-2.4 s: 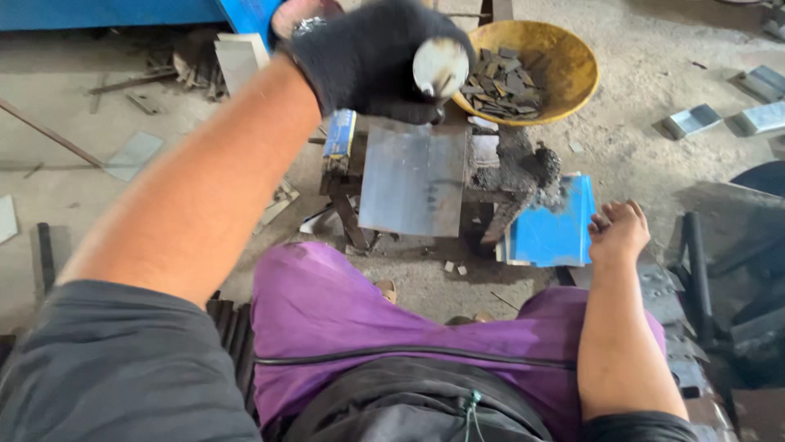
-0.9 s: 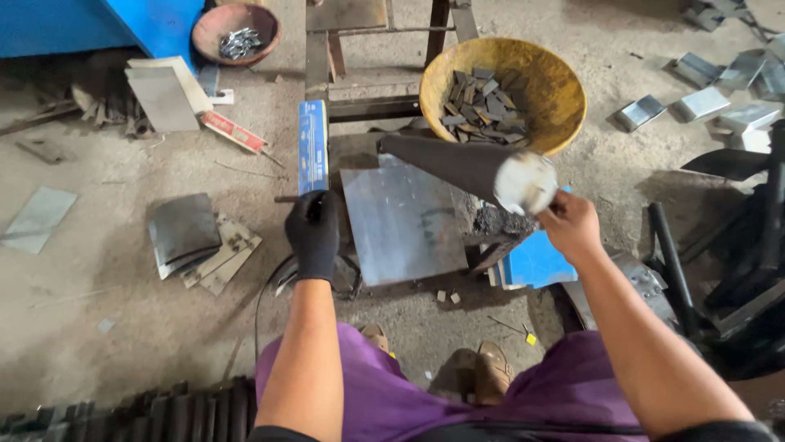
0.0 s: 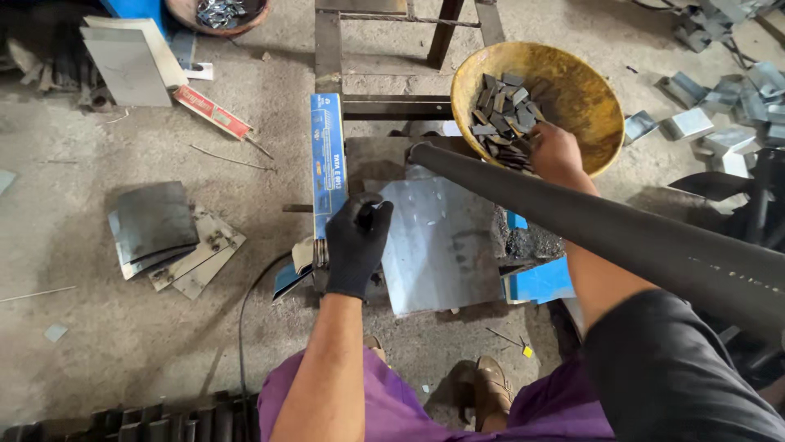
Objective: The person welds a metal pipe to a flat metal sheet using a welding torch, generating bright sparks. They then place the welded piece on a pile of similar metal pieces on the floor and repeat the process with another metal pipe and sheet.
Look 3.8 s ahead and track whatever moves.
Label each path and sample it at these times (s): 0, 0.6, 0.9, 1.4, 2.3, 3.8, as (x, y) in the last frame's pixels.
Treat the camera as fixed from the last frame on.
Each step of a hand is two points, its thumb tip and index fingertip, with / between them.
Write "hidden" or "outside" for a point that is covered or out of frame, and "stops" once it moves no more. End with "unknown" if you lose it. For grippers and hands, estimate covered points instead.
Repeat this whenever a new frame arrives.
small flat metal tab: hidden (475, 266) (458, 273) (437, 274) stops
left hand: (389, 207)/(380, 202) (476, 281)/(480, 280) (461, 279)/(463, 276) (440, 284)/(438, 282) (443, 289)/(440, 284) (439, 287)/(430, 283)
right hand: (536, 143)/(532, 134) (509, 283)/(522, 260) (499, 283)/(509, 271) (490, 283)/(503, 275) (695, 354)/(714, 347) (562, 294)/(603, 251)

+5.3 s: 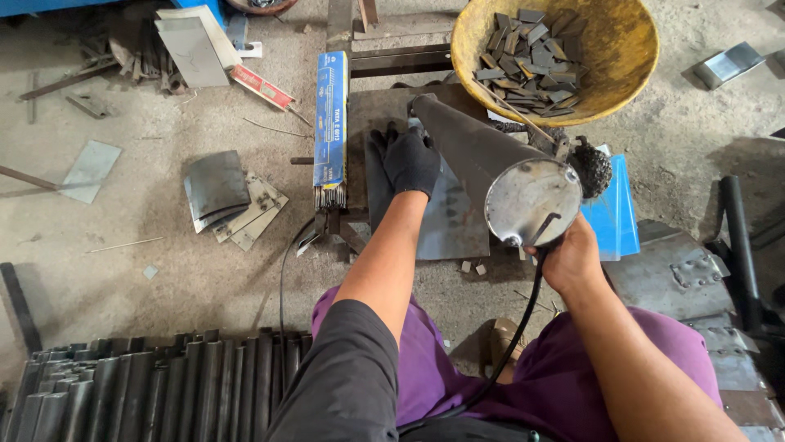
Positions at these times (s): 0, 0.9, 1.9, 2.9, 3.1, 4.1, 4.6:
black welding electrode holder: (562, 172) (532, 180) (522, 188) (518, 184) (517, 182) (512, 193) (507, 195)
left hand: (427, 138)/(421, 133) (433, 150)/(426, 144) (422, 144)/(406, 133) (414, 143)/(407, 138) (414, 144)/(406, 138) (409, 148)/(405, 143) (414, 146)/(411, 146)
right hand: (566, 205)/(545, 198) (527, 193)/(526, 178) (506, 203)/(515, 180) (495, 206)/(515, 173) (497, 207)/(511, 173) (505, 202)/(502, 200) (503, 204)/(497, 200)

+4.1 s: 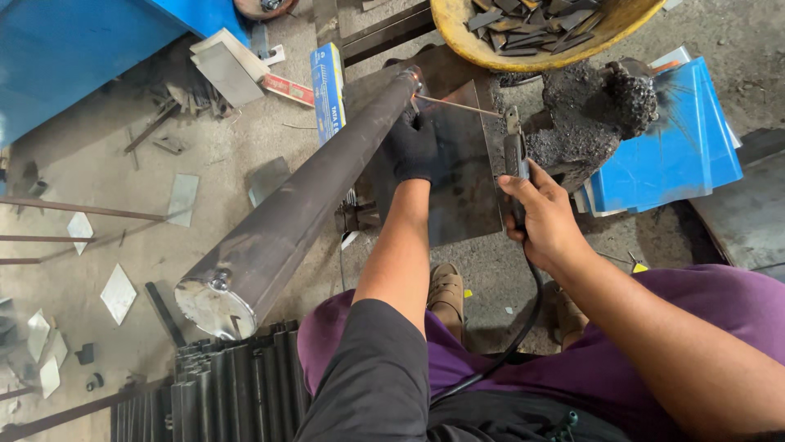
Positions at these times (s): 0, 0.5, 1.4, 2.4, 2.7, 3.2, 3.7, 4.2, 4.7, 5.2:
dark metal pipe with capped end: (316, 187) (316, 187) (316, 187) (316, 187) (316, 187) (310, 196) (281, 250) (309, 231) (307, 229) (321, 234)
small flat metal tab: (415, 106) hidden hidden (389, 111) (391, 110) (396, 116) (402, 123) (402, 123) hidden hidden
black welding electrode holder: (515, 165) (512, 167) (533, 155) (548, 166) (542, 170) (539, 120) (496, 144) (479, 148) (479, 153) (482, 154)
left hand: (417, 115)/(413, 109) (418, 114)/(416, 115) (419, 115)/(419, 123) (405, 124)/(356, 104) (405, 125)/(360, 107) (349, 130)/(335, 110) (363, 147)/(334, 129) (361, 148)/(333, 129) (360, 150)/(328, 124) (371, 147)/(342, 130)
right hand: (505, 179)/(506, 174) (505, 181)/(503, 172) (529, 168)/(525, 162) (552, 156)/(544, 166) (545, 158)/(538, 168) (512, 162)/(542, 112) (474, 194)/(511, 124) (458, 198)/(494, 130) (459, 198)/(494, 135) (460, 198)/(497, 136)

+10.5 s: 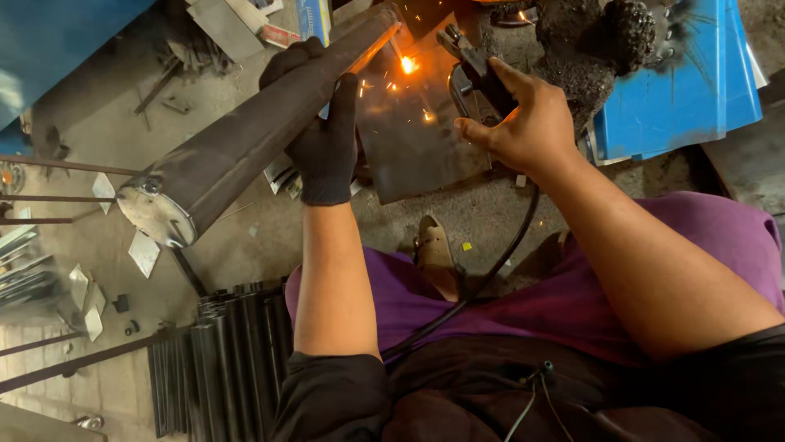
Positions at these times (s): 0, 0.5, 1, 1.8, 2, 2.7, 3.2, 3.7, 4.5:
dark metal pipe with capped end: (258, 125) (260, 126) (259, 130) (303, 100) (299, 13) stops
black welding electrode holder: (480, 75) (476, 82) (474, 87) (484, 76) (459, 115) (380, 134) (394, 117) (373, 115) (378, 104)
left hand: (353, 78)/(316, 54) (353, 79)/(314, 52) (354, 81)/(318, 58) (339, 101)/(313, 62) (315, 127)/(308, 122) (285, 105)/(298, 104) (283, 108)/(292, 105) stops
right hand: (460, 128)/(496, 54) (458, 132)/(495, 61) (457, 137)/(494, 67) (500, 120)/(503, 60) (487, 148)/(473, 107) (406, 162)/(383, 137) (424, 147)/(396, 124) (402, 144)/(380, 119) (405, 133)/(384, 106)

